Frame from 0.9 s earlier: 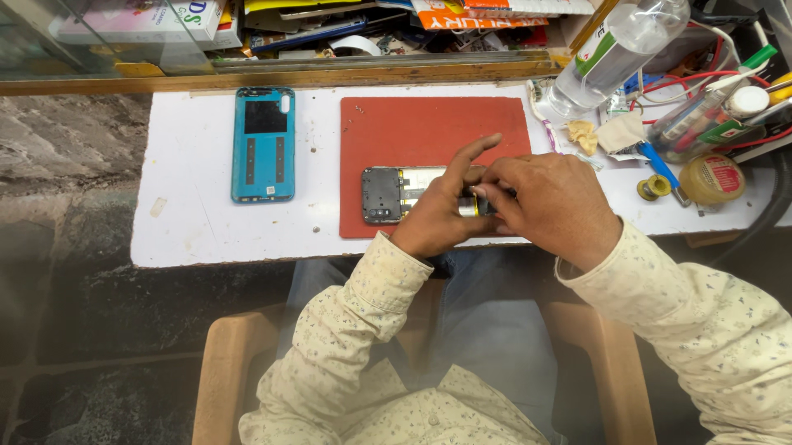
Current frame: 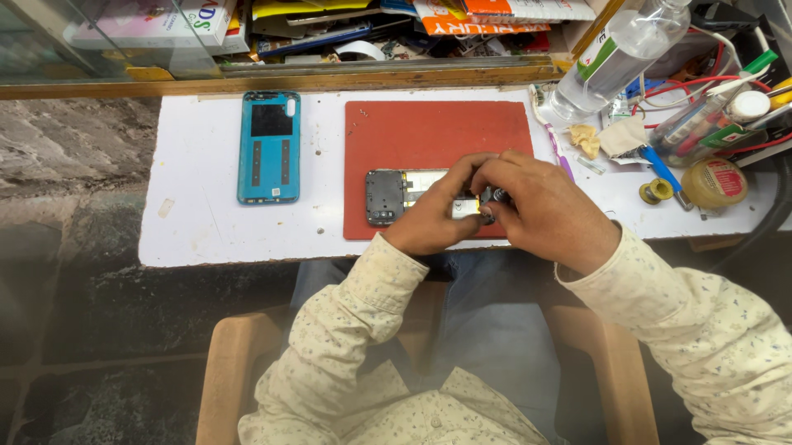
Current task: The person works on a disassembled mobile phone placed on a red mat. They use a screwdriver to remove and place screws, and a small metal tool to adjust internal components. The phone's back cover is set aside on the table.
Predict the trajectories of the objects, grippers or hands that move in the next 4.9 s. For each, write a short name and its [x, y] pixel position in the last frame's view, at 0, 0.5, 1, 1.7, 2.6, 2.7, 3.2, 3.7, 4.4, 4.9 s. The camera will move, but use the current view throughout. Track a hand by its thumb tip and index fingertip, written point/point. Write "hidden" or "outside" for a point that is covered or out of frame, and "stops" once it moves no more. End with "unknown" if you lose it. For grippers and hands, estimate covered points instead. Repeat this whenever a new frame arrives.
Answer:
gray precision screwdriver: [496, 197] [578, 180] [579, 186] [553, 199] [544, 204] [543, 206] [543, 205] [546, 194] [523, 189] [495, 178]
left hand: [487, 218]/[495, 156] [358, 122]/[348, 122] [364, 116]/[352, 122] [484, 195]/[469, 172] [486, 206]/[476, 186] [486, 207]/[477, 187] [488, 208]/[484, 187] [464, 212]/[457, 198] [459, 235]/[458, 217] [456, 236]/[459, 216]
right hand: [494, 207]/[483, 187] [572, 183]/[590, 159] [580, 186]/[599, 168] [555, 204]/[573, 182] [540, 212]/[556, 185] [538, 213]/[554, 184] [538, 210]/[556, 179] [536, 200]/[550, 165] [512, 199]/[514, 162] [486, 188]/[480, 156]

